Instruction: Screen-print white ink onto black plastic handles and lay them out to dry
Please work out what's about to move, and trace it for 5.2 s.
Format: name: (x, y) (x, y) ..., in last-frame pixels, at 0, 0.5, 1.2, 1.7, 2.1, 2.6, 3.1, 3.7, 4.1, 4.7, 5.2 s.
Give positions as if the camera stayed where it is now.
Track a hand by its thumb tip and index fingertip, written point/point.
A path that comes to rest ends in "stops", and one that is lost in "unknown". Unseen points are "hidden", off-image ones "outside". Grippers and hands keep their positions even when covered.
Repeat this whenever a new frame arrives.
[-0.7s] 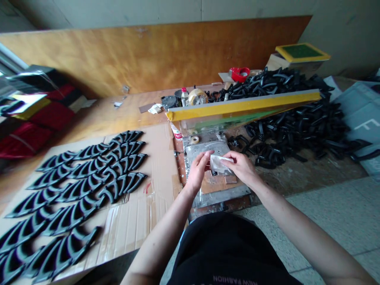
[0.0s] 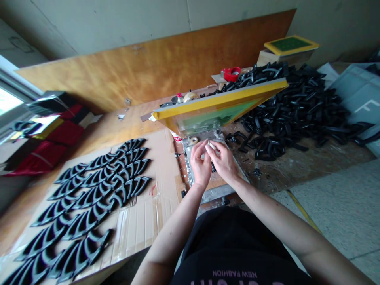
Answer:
small white wiping cloth: (208, 145) (208, 142) (213, 132) (210, 131) (210, 131) (209, 131) (210, 131) stops
left hand: (209, 149)/(209, 144) (207, 148)/(204, 141) (153, 126)/(157, 114) (153, 127)/(160, 119) (155, 126)/(161, 118) (156, 123)/(162, 116) (154, 130)/(160, 117) (154, 127)/(162, 116) (155, 127)/(161, 116) stops
right hand: (206, 146)/(206, 143) (210, 137)/(207, 138) (212, 128)/(211, 129) (210, 126)/(209, 128) (210, 126)/(209, 127) (211, 125)/(208, 127) (212, 126)/(210, 128) (214, 125)/(212, 128) stops

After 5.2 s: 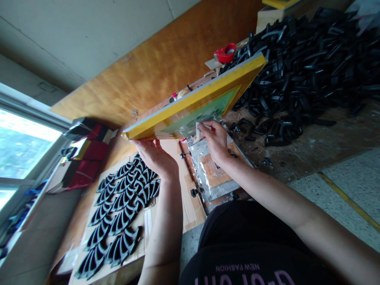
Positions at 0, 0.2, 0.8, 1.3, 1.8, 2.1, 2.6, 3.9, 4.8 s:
left hand: (131, 143)/(138, 128) (131, 145)/(136, 129) (130, 144)/(135, 128) (129, 143)/(135, 129) (130, 144)/(137, 126) (130, 142)/(138, 127) (130, 144)/(136, 126) (130, 146)/(126, 125) (131, 144)/(126, 126)

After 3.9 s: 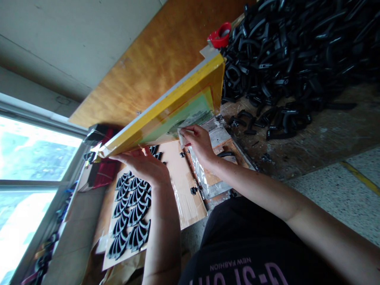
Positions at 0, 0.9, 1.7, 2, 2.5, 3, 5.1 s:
yellow-edged screen printing frame: (177, 116) (177, 116) (177, 115) (177, 115) (177, 116) (175, 124) (175, 124)
small white wiping cloth: (182, 136) (183, 136) (181, 136) (183, 139) (182, 140) (194, 148) (207, 153)
left hand: (112, 160)/(111, 139) (113, 158)/(110, 140) (113, 158)/(111, 140) (115, 158)/(111, 139) (115, 158)/(112, 139) (153, 158)/(148, 156) unknown
right hand: (180, 130)/(182, 132) (181, 128)/(182, 131) (179, 128)/(181, 132) (180, 129)/(182, 133) (181, 132)/(182, 135) (195, 144)/(195, 143) (208, 150)/(210, 149)

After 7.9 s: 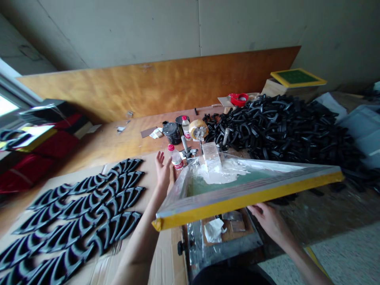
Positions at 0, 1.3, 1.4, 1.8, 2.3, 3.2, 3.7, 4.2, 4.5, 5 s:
yellow-edged screen printing frame: (226, 180) (233, 220) (233, 220) (234, 217) (234, 188) (237, 213) stops
clear block squeegee: (211, 155) (228, 211) (230, 214) (225, 177) (227, 174) stops
left hand: (172, 155)/(164, 151) (205, 284)/outside (205, 284)/outside outside (178, 229)/(196, 233) (198, 279)/(212, 277) (201, 284)/(212, 275) (200, 284)/(212, 271) stops
right hand: (249, 206)/(245, 206) (232, 223)/(231, 215) (235, 226)/(234, 217) (222, 178)/(215, 165) (240, 198)/(240, 200) unknown

